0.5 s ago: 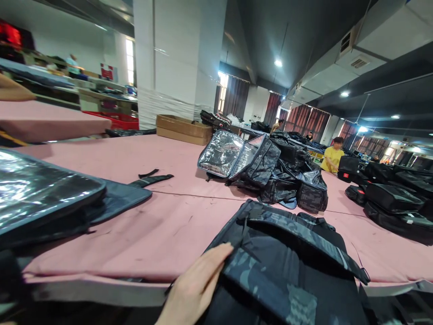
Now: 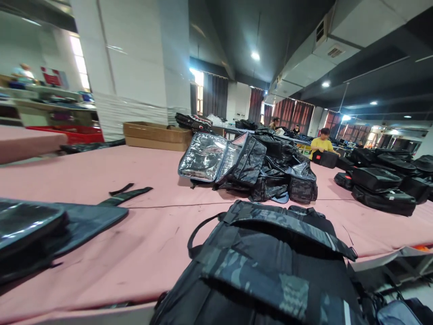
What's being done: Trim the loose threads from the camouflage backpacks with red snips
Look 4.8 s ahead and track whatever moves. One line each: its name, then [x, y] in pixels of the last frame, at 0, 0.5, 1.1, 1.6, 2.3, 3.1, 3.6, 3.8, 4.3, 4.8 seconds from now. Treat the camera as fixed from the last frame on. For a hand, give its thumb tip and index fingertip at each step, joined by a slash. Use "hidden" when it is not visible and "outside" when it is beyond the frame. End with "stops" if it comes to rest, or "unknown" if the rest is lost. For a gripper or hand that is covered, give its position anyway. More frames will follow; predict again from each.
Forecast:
dark camouflage backpack: hidden hidden [271, 243] [279, 238] [279, 241] [279, 246] stops
red thread snips: hidden hidden [351, 218] [376, 215] [278, 230] [281, 230] [280, 231] [292, 229] [295, 238] [294, 234]

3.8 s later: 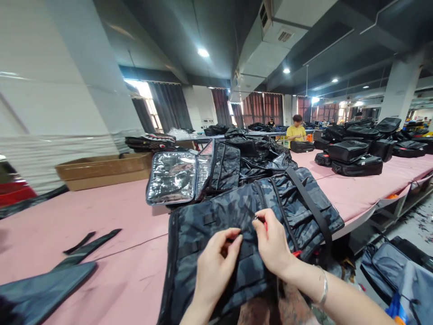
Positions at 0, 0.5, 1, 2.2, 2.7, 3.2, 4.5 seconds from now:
red thread snips: [262, 223] [267, 230] [266, 227] [253, 241] [251, 235] [275, 225] [267, 248]
left hand: [241, 240]/[238, 232] [232, 241]/[237, 232] [238, 236]/[241, 242] [236, 243]/[236, 243] [232, 244]/[232, 244] [247, 261]/[253, 249] [246, 260]/[247, 262]
right hand: [255, 223]/[252, 222] [261, 230]/[261, 223] [261, 231]/[263, 221] [251, 246]/[252, 238] [253, 239]/[255, 237] [263, 227]/[264, 222] [270, 255]/[269, 249]

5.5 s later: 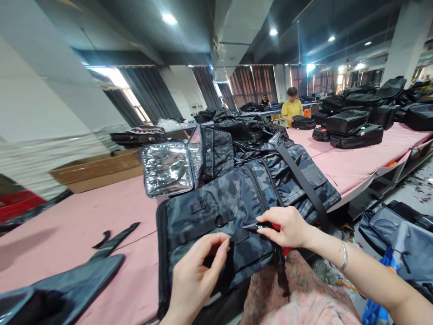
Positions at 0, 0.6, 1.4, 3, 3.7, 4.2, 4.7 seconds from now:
dark camouflage backpack: [242, 221] [241, 222] [243, 221] [244, 213] [261, 259] [257, 252] [253, 242]
red thread snips: [264, 227] [256, 234] [259, 230] [288, 193] [227, 229] [219, 233] [213, 237]
left hand: [228, 246]/[227, 244] [225, 249]/[225, 251] [212, 243]/[210, 248] [226, 274]/[221, 266] [195, 266]/[183, 265] [188, 245]/[190, 248] [190, 245]/[193, 249]
right hand: [259, 233]/[258, 224] [248, 238]/[250, 235] [251, 239]/[251, 232] [276, 198]/[274, 187] [224, 236]/[221, 230] [219, 236]/[216, 235] [216, 238]/[212, 239]

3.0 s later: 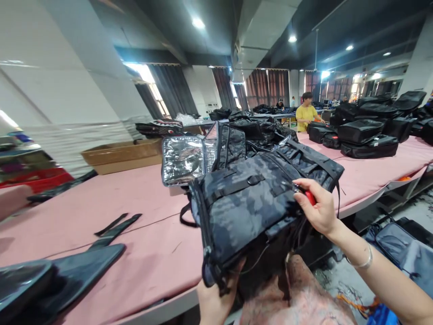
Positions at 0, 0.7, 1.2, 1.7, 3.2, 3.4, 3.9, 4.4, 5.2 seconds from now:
dark camouflage backpack: [260, 208] [270, 256] [266, 248] [263, 237] [224, 218] [223, 219] [224, 218] [227, 216] [197, 237]
red thread snips: [306, 193] [240, 222] [231, 225] [226, 228] [222, 215] [220, 215] [218, 209] [215, 209] hidden
left hand: [238, 264]/[232, 256] [210, 252]/[198, 250] [205, 232]/[205, 235] [206, 231]/[208, 236] [195, 227]/[196, 219] [194, 224]/[192, 214] [185, 217]/[190, 222] [192, 215]/[196, 221] [212, 225]/[215, 223]
right hand: [295, 196]/[293, 186] [237, 228]/[235, 222] [232, 228]/[229, 226] [228, 229]/[225, 229] [207, 213]/[217, 218] [205, 216]/[212, 219] [221, 210]/[216, 208] [218, 211]/[213, 209] unknown

